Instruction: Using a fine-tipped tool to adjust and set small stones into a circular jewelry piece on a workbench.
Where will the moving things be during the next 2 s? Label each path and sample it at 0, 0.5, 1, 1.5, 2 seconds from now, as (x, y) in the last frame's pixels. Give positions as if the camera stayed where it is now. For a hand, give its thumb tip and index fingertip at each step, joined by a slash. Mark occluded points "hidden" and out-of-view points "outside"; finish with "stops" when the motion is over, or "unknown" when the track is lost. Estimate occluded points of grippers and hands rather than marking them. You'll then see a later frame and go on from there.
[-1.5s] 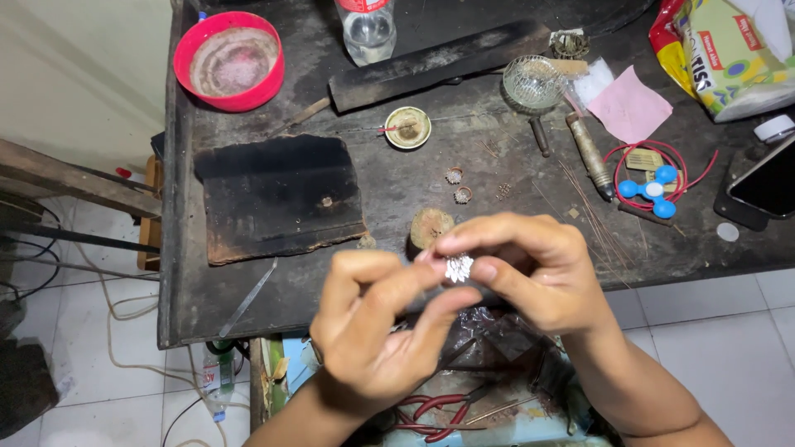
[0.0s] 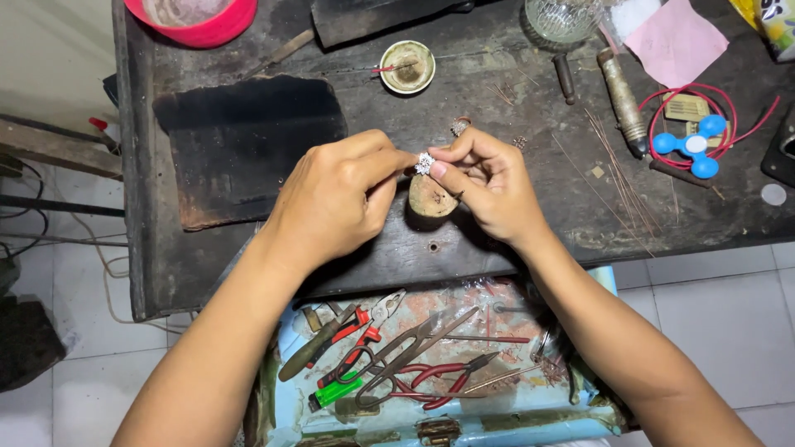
left hand: (389, 172)/(418, 159) (402, 172)/(417, 164) (400, 175)/(414, 166) (403, 177)/(401, 178) (403, 170)/(392, 191)

